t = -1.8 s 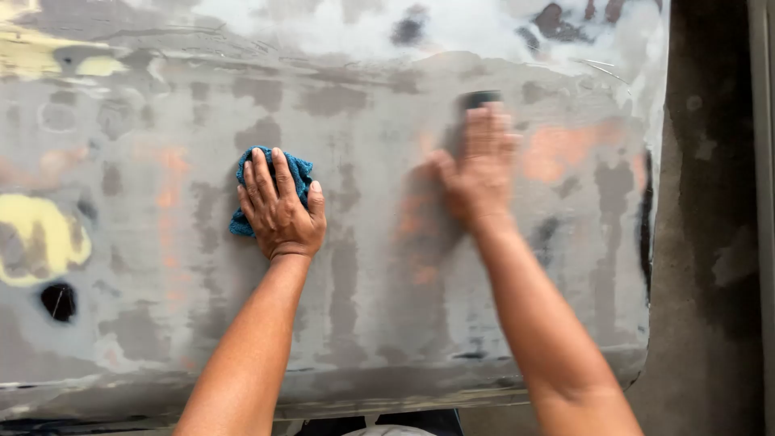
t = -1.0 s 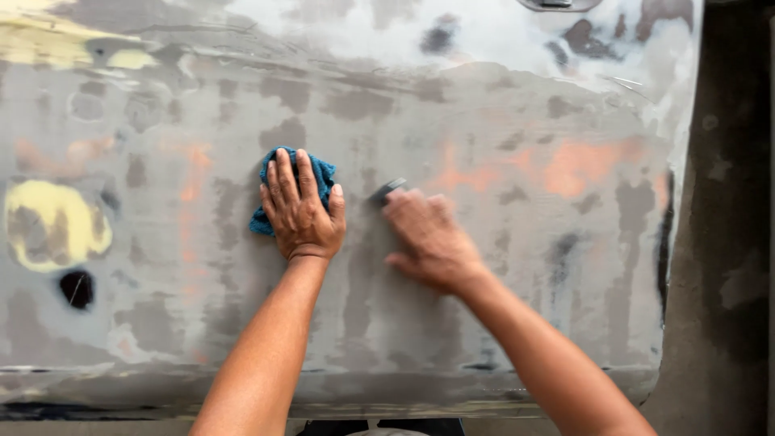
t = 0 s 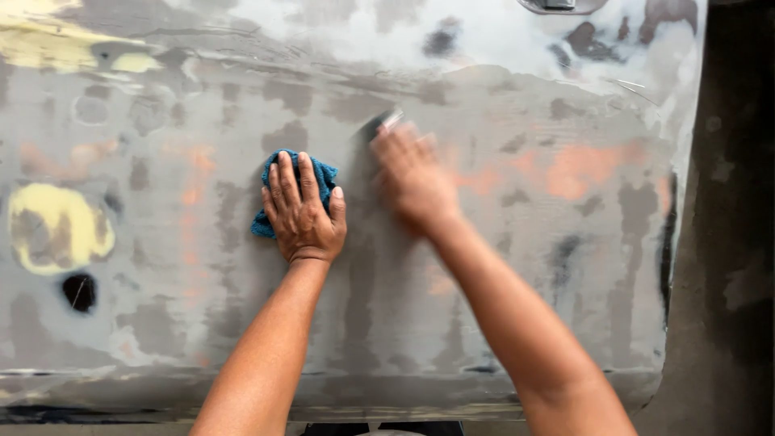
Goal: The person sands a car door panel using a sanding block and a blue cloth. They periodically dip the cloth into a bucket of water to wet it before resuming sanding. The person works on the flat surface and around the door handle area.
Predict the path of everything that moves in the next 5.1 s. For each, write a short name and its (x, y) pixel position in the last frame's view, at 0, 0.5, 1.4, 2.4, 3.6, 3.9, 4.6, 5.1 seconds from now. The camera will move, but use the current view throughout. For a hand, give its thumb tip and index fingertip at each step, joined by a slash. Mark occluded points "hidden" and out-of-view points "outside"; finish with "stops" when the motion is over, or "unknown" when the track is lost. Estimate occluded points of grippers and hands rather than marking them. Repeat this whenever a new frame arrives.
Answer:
blue cloth: (294, 193) (301, 171) (283, 166) (343, 184) stops
dark gray sanding block: (390, 136) (565, 185) (568, 192) (568, 192) (516, 176) (420, 142) (399, 263) (389, 225)
left hand: (337, 189)/(299, 153) (349, 170)/(310, 129) (325, 161)/(286, 127) (386, 195)/(360, 149) (381, 194)/(359, 151) stops
right hand: (384, 178)/(380, 139) (526, 205)/(574, 175) (535, 205)/(568, 178) (537, 203)/(574, 175) (480, 220)/(503, 179) (403, 187)/(416, 139) (400, 317)/(394, 263) (388, 285)/(392, 228)

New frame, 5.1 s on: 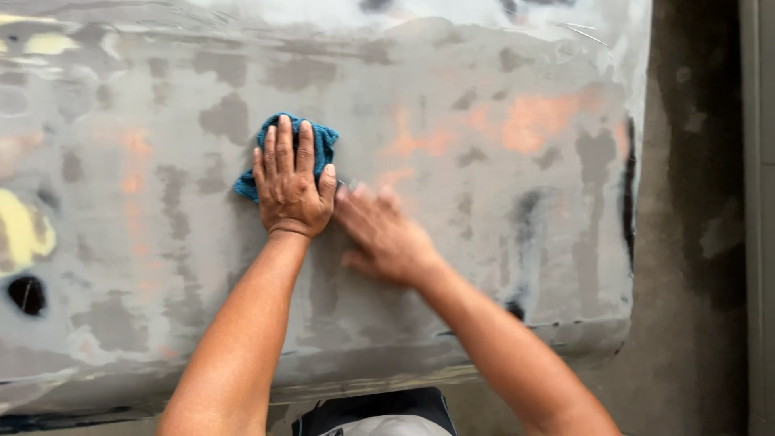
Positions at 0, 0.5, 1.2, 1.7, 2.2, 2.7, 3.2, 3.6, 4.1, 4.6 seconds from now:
blue cloth: (288, 156) (285, 153) (406, 233) (428, 101) (538, 176) (347, 169) (350, 144) stops
dark gray sanding block: (346, 197) (532, 150) (536, 152) (614, 154) (621, 204) (476, 195) (495, 147) (630, 72) (596, 101) (522, 162)
left hand: (332, 169)/(306, 125) (333, 165)/(303, 120) (444, 261)/(438, 216) (472, 105)/(439, 60) (562, 207)/(575, 164) (382, 158)/(338, 129) (390, 133)/(349, 101) (396, 135)/(353, 102) stops
right hand: (351, 259)/(350, 201) (492, 178)/(528, 144) (493, 180)/(527, 145) (600, 182)/(604, 158) (606, 228)/(613, 202) (477, 251)/(468, 201) (473, 208)/(485, 151) (567, 110)/(622, 66) (551, 139)/(590, 97) (500, 212)/(516, 160)

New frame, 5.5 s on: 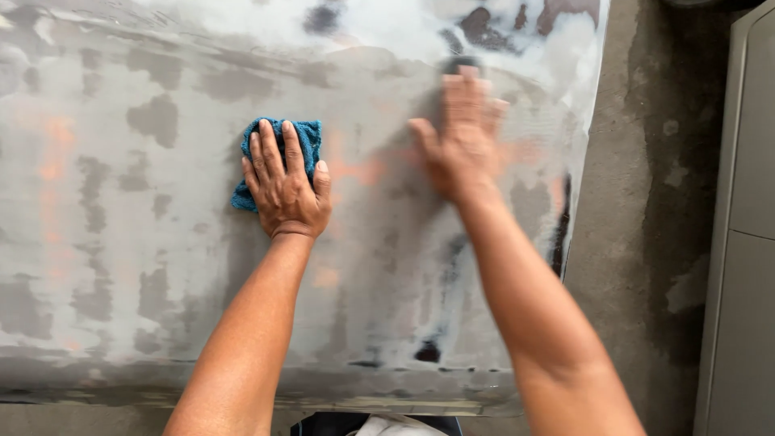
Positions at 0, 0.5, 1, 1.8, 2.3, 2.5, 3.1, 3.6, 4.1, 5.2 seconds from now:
blue cloth: (277, 163) (278, 163) (281, 165) (279, 163) (278, 162) (277, 162) (278, 162) (279, 165) (506, 233) (224, 300)
dark gray sanding block: (461, 79) (559, 136) (460, 230) (521, 153) (575, 164) (489, 169) (453, 91) (549, 236) (559, 293) (554, 297)
left hand: (322, 163)/(284, 123) (323, 163)/(286, 122) (324, 166)/(287, 124) (323, 163)/(283, 123) (322, 162)/(282, 120) (322, 163)/(281, 121) (320, 163)/(279, 122) (326, 164)/(282, 122) (528, 266)/(541, 225) (255, 277)/(205, 268)
right hand: (416, 121)/(454, 74) (499, 167)/(550, 130) (439, 282)/(453, 230) (464, 197)/(510, 151) (520, 196)/(572, 155) (447, 226)/(484, 172) (412, 155)/(449, 92) (502, 273)/(542, 232) (512, 317)/(555, 289) (508, 323)/(545, 290)

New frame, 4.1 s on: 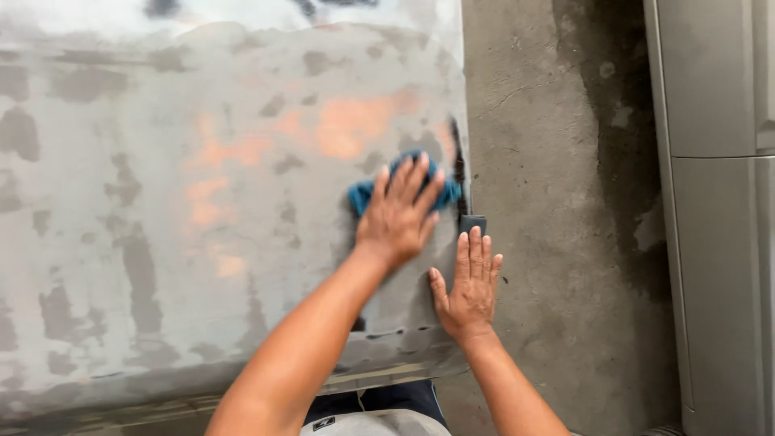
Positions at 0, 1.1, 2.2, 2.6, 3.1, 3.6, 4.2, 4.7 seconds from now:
blue cloth: (406, 188) (134, 306) (179, 298) (181, 292) (191, 282) (229, 242) stops
dark gray sanding block: (473, 237) (468, 242) (302, 333) (367, 227) (449, 234) (460, 243) (453, 188) (408, 236)
left hand: (435, 217)/(436, 173) (165, 278)/(107, 277) (223, 286)/(179, 260) (229, 277)/(178, 254) (240, 264)/(183, 246) (274, 233)/(222, 205) (277, 234)/(229, 205) (273, 236)/(229, 207)
right hand: (434, 271)/(468, 235) (429, 277)/(459, 238) (300, 376)/(297, 327) (334, 278)/(357, 229) (405, 272)/(440, 228) (417, 282)/(450, 239) (419, 235)/(447, 184) (402, 292)/(398, 238)

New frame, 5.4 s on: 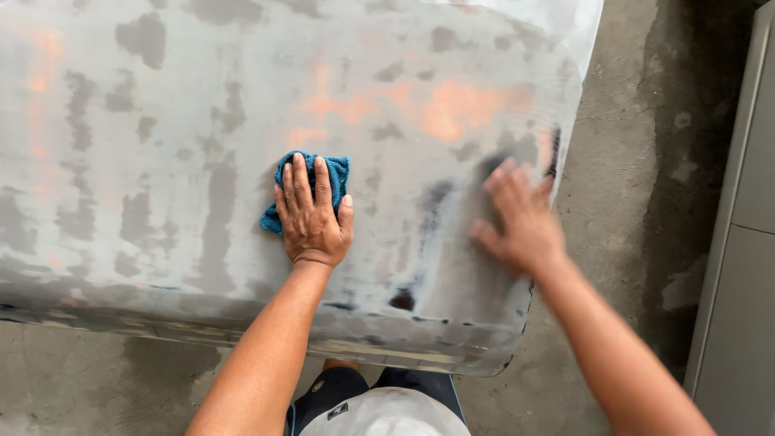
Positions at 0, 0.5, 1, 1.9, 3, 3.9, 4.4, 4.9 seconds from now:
blue cloth: (306, 191) (306, 191) (306, 192) (307, 192) (468, 296) (213, 255) (155, 269) (130, 303)
dark gray sanding block: (501, 177) (403, 269) (486, 212) (527, 305) (527, 305) (473, 229) (425, 250) (120, 268)
left hand: (347, 197)/(317, 157) (340, 200)/(315, 157) (344, 197)/(316, 157) (345, 196)/(316, 156) (478, 334)/(505, 304) (247, 244)/(207, 221) (193, 269)/(164, 240) (115, 301)/(106, 281)
right hand: (471, 225)/(492, 171) (403, 325)/(394, 274) (456, 266)/(485, 209) (474, 343)/(509, 299) (506, 326)/(524, 300) (431, 265)/(466, 224) (396, 281)/(419, 244) (139, 294)/(111, 267)

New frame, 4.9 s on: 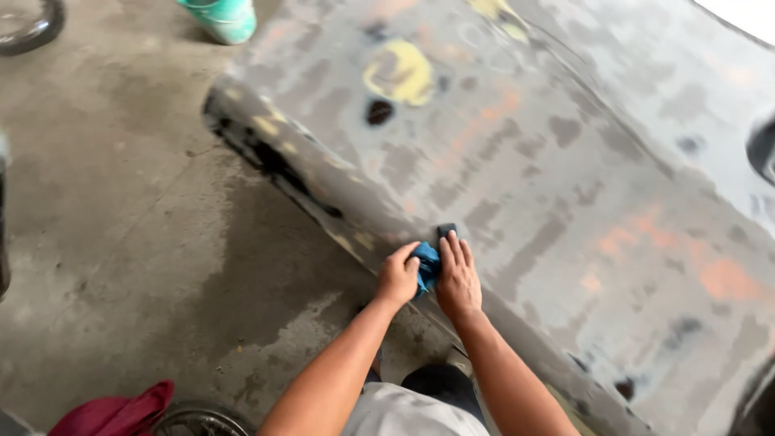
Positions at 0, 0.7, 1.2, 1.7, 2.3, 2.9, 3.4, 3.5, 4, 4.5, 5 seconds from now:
blue cloth: (425, 266) (243, 181) (161, 104) (70, 19) outside outside outside outside (242, 12) outside (222, 9)
dark gray sanding block: (448, 241) (264, 180) (184, 105) (77, 2) outside outside outside outside (183, 0) stops
left hand: (417, 258)/(420, 242) (229, 174)/(241, 158) (166, 104)/(164, 89) (64, 11)/(72, 9) outside outside outside outside outside stops
right hand: (443, 265)/(444, 237) (259, 188)/(249, 161) (174, 115)/(174, 89) (72, 22)/outside outside outside outside outside (231, 22)/(234, 15) outside (224, 7)/(227, 6)

